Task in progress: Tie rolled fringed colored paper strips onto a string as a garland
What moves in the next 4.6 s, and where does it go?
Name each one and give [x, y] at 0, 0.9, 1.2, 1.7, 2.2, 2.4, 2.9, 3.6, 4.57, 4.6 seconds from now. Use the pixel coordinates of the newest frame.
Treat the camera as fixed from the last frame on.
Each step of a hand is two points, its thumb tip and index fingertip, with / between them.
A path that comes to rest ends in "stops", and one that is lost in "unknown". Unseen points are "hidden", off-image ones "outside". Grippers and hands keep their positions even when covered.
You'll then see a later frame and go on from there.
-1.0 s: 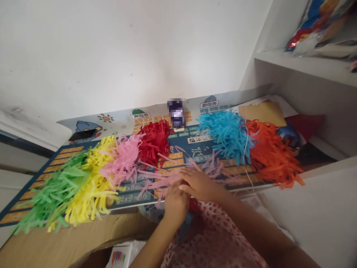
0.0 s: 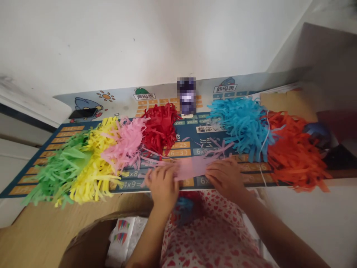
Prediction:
pink fringed paper strip: [191, 167] [193, 166] [194, 165] [196, 164] [196, 162] stops
left hand: [173, 176]/[176, 168] [183, 165]/[182, 168] [183, 162]/[180, 163] [183, 161]/[183, 157] [190, 172]/[186, 169] [184, 167]/[182, 167] [179, 164]/[179, 165] [179, 162]/[176, 164] [187, 165]/[187, 165] [187, 166]/[187, 166]
right hand: [208, 173]/[205, 173] [205, 159]/[204, 161] [205, 157]/[205, 159] [210, 154]/[210, 152] [205, 164]/[205, 167] [203, 166]/[201, 163] [204, 158]/[207, 161] [203, 155]/[210, 159] [200, 160]/[201, 163] [202, 160]/[202, 163]

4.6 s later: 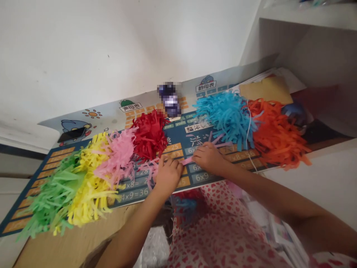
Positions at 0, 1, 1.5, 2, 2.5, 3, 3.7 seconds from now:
pink fringed paper strip: [187, 160] [188, 162] [188, 160] [189, 162] [187, 162] [188, 163] [203, 212]
left hand: [181, 167]/[181, 167] [177, 166]/[178, 164] [184, 164]/[182, 164] [177, 168]/[179, 169] [177, 166]/[177, 163] [186, 166]/[189, 163] [196, 188]/[201, 190]
right hand: [194, 158]/[195, 161] [199, 156]/[200, 158] [192, 157]/[194, 158] [197, 158]/[200, 159] [197, 157]/[198, 157] [192, 162]/[196, 164] [199, 191]/[203, 193]

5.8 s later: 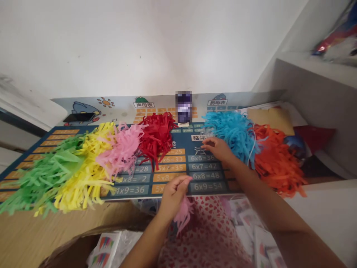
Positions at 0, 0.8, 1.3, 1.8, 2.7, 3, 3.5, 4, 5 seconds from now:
pink fringed paper strip: hidden [193, 167] [194, 168] [195, 168] [195, 188] [196, 192] [200, 189] [197, 187] [190, 211]
white string: [251, 152] [252, 147] [252, 148] [258, 148] [260, 154] [258, 153] [257, 148] [249, 151] [222, 179]
right hand: [202, 146]/[202, 144] [204, 144]/[205, 143] [202, 146]/[204, 146] [205, 147]/[204, 147] [199, 166]/[196, 167] [200, 165]/[199, 168] [213, 151]/[211, 151] [260, 120]/[266, 127] [240, 157]/[234, 160]

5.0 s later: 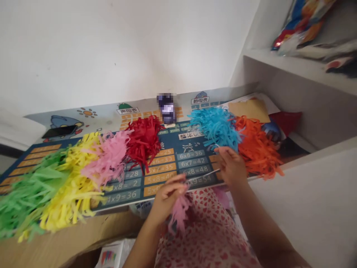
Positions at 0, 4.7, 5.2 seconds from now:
pink fringed paper strip: [180, 208] [185, 228] [185, 228]
left hand: [185, 190]/[186, 191] [91, 165]/[89, 162] [77, 163]/[76, 162]
right hand: [218, 150]/[216, 154] [203, 181]/[193, 175] unknown

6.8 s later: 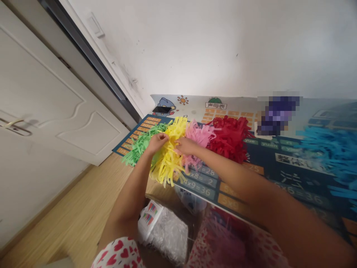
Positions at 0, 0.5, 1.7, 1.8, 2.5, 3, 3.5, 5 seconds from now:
yellow fringed paper strip: [169, 143] [171, 143] [174, 142] [174, 142] [172, 139] [160, 128] [151, 103] [270, 205]
left hand: [170, 137]/[168, 140] [170, 138]/[169, 140] [175, 137]/[172, 140] [174, 138]/[172, 140] [170, 137]/[172, 137] [151, 113]/[155, 111] [189, 96]/[188, 98] [256, 216]/[267, 215]
right hand: [177, 146]/[175, 146] [176, 149]/[173, 142] [176, 152]/[173, 144] [176, 152]/[173, 144] [179, 149]/[175, 142] [179, 152]/[180, 149] [184, 146]/[176, 135] [301, 229]/[286, 220]

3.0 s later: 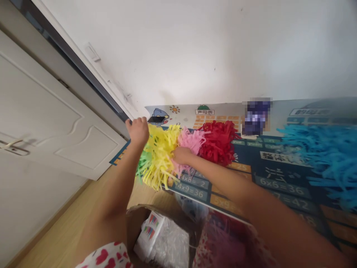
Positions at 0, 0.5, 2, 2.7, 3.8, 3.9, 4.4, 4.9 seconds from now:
yellow fringed paper strip: [153, 138] [141, 117] [256, 201] [251, 197] [257, 195] [258, 195] [252, 193] [258, 192]
left hand: [144, 125]/[148, 122] [172, 109]/[173, 110] [244, 213]/[254, 211] [238, 190]/[232, 194] [249, 207]/[246, 202] [248, 204]/[244, 201] [242, 200]/[240, 199] [249, 201]/[249, 194]
right hand: [173, 158]/[174, 156] [174, 152]/[166, 143] [285, 221]/[272, 214] [263, 193]/[271, 201] [272, 201]/[271, 206] [273, 200]/[273, 204] [271, 199]/[267, 200] [275, 199]/[270, 200]

